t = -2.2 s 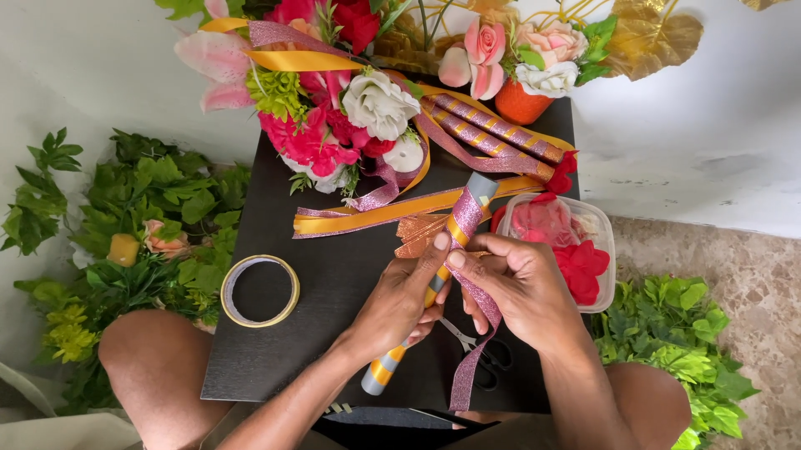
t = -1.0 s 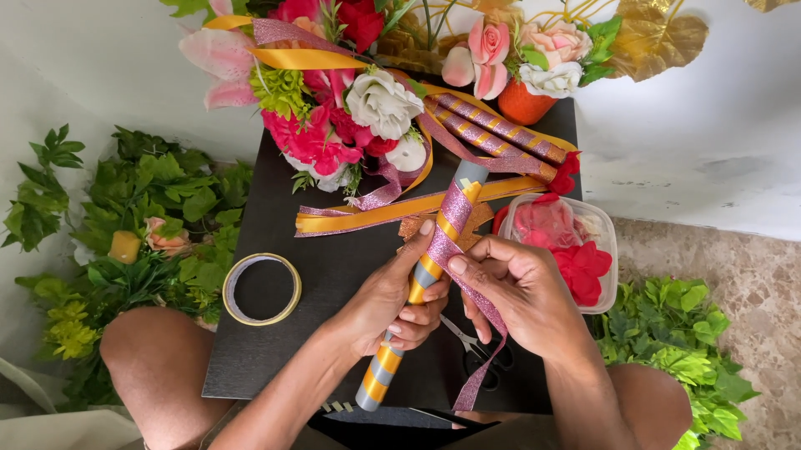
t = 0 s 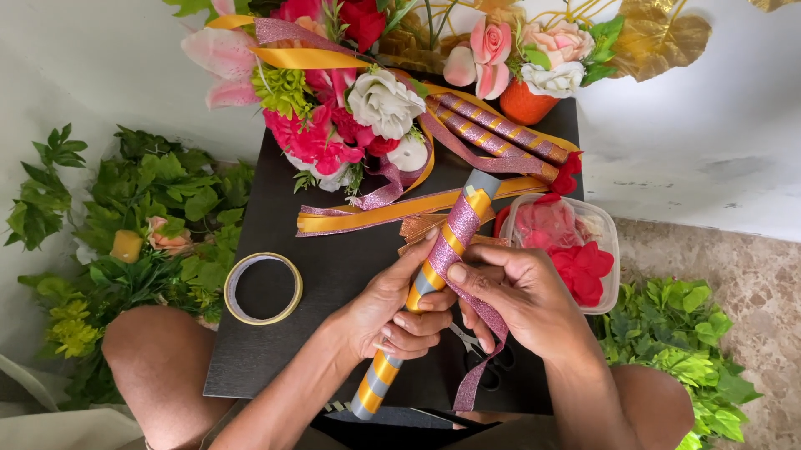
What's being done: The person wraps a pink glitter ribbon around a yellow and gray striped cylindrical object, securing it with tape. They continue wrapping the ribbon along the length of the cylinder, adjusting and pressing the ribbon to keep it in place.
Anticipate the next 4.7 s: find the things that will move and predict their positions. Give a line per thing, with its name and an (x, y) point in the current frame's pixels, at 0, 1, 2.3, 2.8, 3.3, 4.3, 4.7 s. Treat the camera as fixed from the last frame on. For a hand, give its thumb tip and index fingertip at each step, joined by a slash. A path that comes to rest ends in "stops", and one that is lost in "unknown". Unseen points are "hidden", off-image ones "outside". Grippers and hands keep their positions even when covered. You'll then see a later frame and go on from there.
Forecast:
yellow and gray striped tube: (422, 295) (435, 278) (426, 279) (426, 283) (425, 291) (440, 271) (429, 263)
left hand: (427, 228)/(423, 303) (452, 236)/(448, 304) (433, 218)/(433, 295) (430, 225)/(428, 299) (428, 232)/(422, 304) (455, 238)/(444, 304) (439, 222)/(437, 293)
right hand: (448, 271)/(439, 276) (458, 263)/(447, 262) (454, 267)/(454, 284) (453, 270)/(454, 286) (452, 277)/(439, 267) (457, 261)/(450, 260) (455, 268)/(453, 280)

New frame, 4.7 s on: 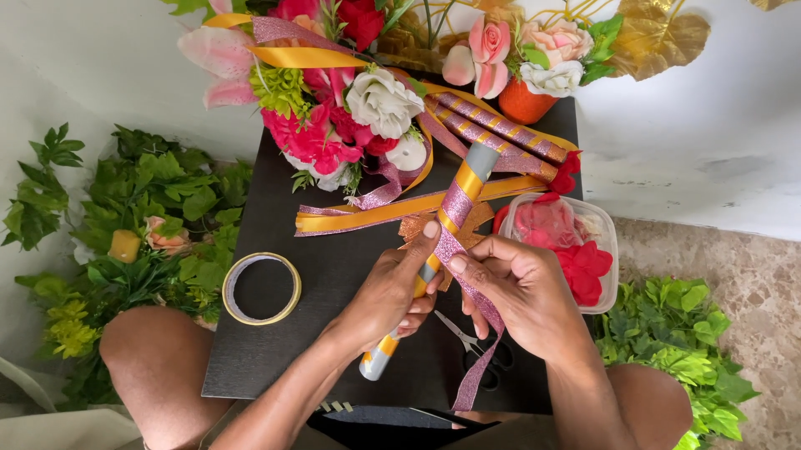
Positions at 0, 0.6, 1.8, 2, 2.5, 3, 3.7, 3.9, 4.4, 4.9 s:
yellow and gray striped tube: (428, 262) (429, 269) (431, 277) (437, 274) (445, 260) (429, 251) (429, 255) (429, 256) (431, 260) (434, 266)
left hand: (438, 221)/(435, 292) (431, 215)/(433, 294) (430, 228)/(426, 299) (439, 227)/(451, 309) (452, 236)/(445, 303) (432, 219)/(430, 289) (428, 214)/(431, 290) (428, 215)/(428, 290) (426, 218)/(425, 294) (428, 225)/(424, 295)
right hand: (453, 267)/(451, 279) (454, 265)/(453, 282) (449, 268)/(439, 271) (452, 267)/(444, 268) (457, 260)/(451, 260) (452, 265)/(448, 273) (451, 262)/(453, 280) (450, 262)/(451, 280) (449, 265)/(450, 279) (449, 267)/(440, 271)

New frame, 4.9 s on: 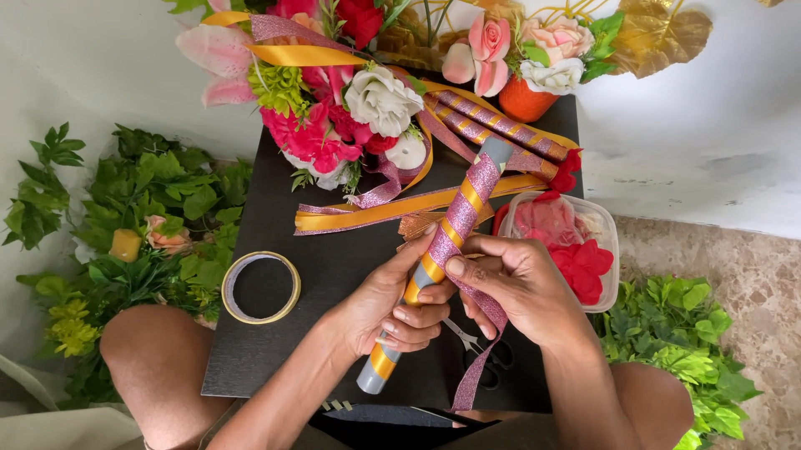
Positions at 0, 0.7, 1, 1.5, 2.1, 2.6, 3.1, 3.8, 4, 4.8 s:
yellow and gray striped tube: (433, 265) (451, 246) (450, 246) (442, 241) (435, 241) (434, 245) (436, 248) (439, 252) (441, 253) (452, 241)
left hand: (427, 224)/(423, 295) (452, 234)/(459, 291) (447, 234)/(445, 294) (441, 223)/(439, 287) (431, 213)/(434, 285) (429, 213)/(433, 286) (425, 215)/(428, 289) (426, 224)/(424, 293) (426, 225)/(423, 297) (446, 231)/(449, 294)
right hand: (448, 266)/(439, 270) (454, 256)/(451, 259) (456, 256)/(451, 254) (452, 260)/(450, 266) (452, 258)/(454, 272) (453, 259)/(454, 273) (451, 259)/(453, 273) (449, 263)/(452, 270) (447, 265)/(442, 259) (450, 246)/(445, 255)

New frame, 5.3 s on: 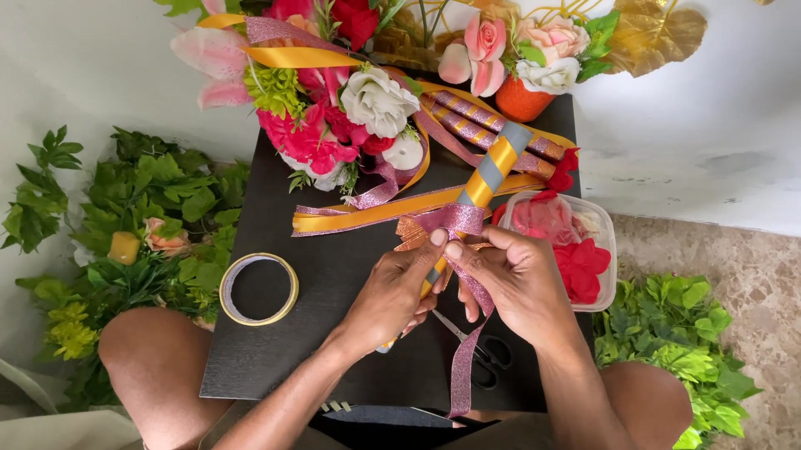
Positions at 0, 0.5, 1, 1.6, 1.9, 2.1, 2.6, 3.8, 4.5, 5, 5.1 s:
yellow and gray striped tube: (451, 238) (453, 244) (477, 276) (454, 250) (475, 295) (435, 330) (388, 282) (406, 299) (395, 292) (387, 291) (384, 292)
pink glitter ribbon: (472, 280) (458, 256) (463, 286) (536, 318) (524, 321) (510, 337) (455, 332) (465, 313) (458, 314) stops
left hand: (444, 232)/(439, 293) (445, 235)/(439, 296) (448, 262)/(426, 330) (438, 255)/(421, 309) (467, 296)/(468, 350) (452, 269)/(473, 331) (450, 258)/(436, 250) (436, 233)/(449, 266) (450, 260)/(458, 238) (454, 268)/(455, 230) (451, 263)/(456, 227)
right hand: (448, 249)/(444, 252) (558, 201)/(537, 200) (672, 180)/(621, 182) (567, 210)/(543, 226) (543, 230)/(515, 230) (490, 261)/(457, 246) (452, 255)/(462, 216) (477, 250)/(481, 239) (473, 245)/(483, 239) (469, 246)/(481, 247) (467, 248)/(478, 250)

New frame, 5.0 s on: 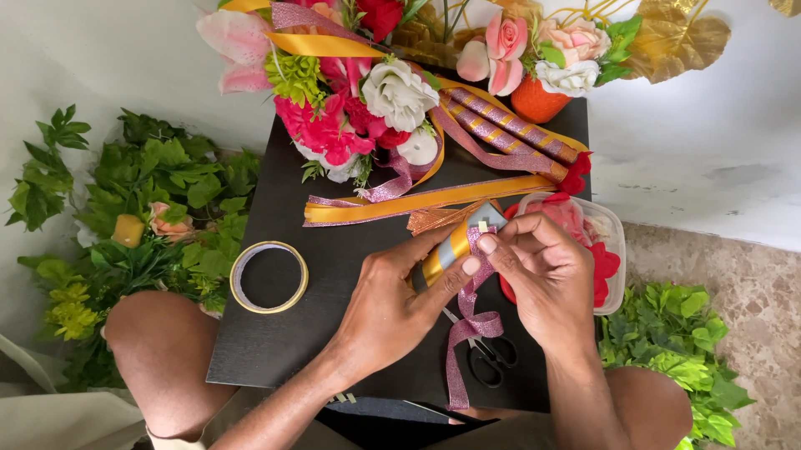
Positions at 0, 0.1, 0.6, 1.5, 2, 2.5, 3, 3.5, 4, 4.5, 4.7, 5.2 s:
yellow and gray striped tube: (404, 285) (402, 286) (395, 285) (396, 288) (391, 289) (392, 292) (386, 297) (382, 296) (385, 297) stops
left hand: (474, 264)/(474, 228) (473, 259)/(475, 224) (465, 254)/(467, 210) (469, 256)/(468, 217) (468, 259)/(462, 222) (472, 265)/(457, 230) (474, 269)/(457, 234) (468, 266)/(453, 232) (474, 271)/(459, 235) stops
right hand: (486, 244)/(497, 246) (484, 246)/(494, 248) (483, 247)/(491, 246) (484, 246)/(494, 233) (484, 250)/(491, 234) (487, 245)/(491, 238) (490, 244)/(487, 238) (487, 242)/(479, 237) (492, 249)/(486, 239) (491, 255)/(491, 250) (493, 256)/(495, 253) (493, 258)/(495, 256)

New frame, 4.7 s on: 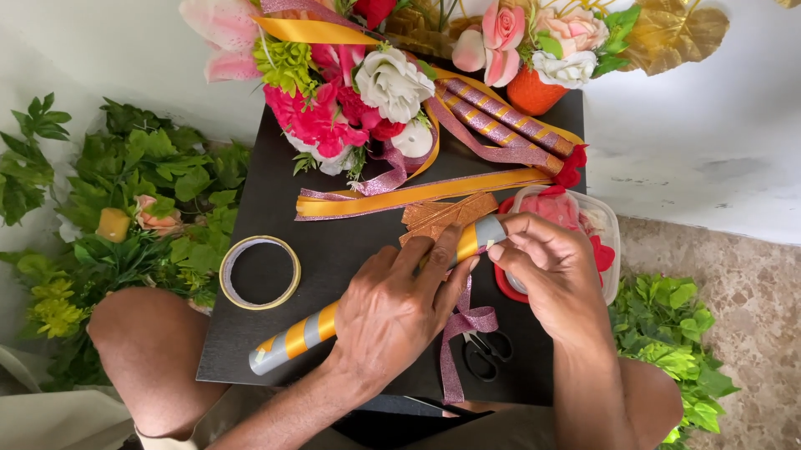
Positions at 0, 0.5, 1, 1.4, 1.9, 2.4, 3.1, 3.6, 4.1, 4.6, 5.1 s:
yellow and gray striped tube: (378, 294) (378, 298) (375, 295) (373, 295) (386, 287) (403, 299) (405, 310) (406, 305) (405, 308) (405, 315) (405, 316)
pink glitter ribbon: (466, 311) (467, 314) (466, 314) (466, 314) (468, 310) (471, 301) (483, 302) stops
left hand: (475, 264)/(457, 227) (475, 267)/(460, 230) (472, 268)/(458, 234) (469, 268)/(455, 233) (464, 250)/(470, 218) (448, 232)/(449, 269) (438, 206)/(451, 275) (437, 204)/(449, 273) (438, 206)/(450, 275) (437, 207)/(445, 277) (438, 209)/(441, 280)
right hand: (489, 250)/(492, 247) (488, 251)/(491, 250) (490, 258)/(484, 234) (489, 251)/(483, 232) (488, 251)/(501, 211) (466, 254)/(465, 264) (455, 255)/(456, 265) stops

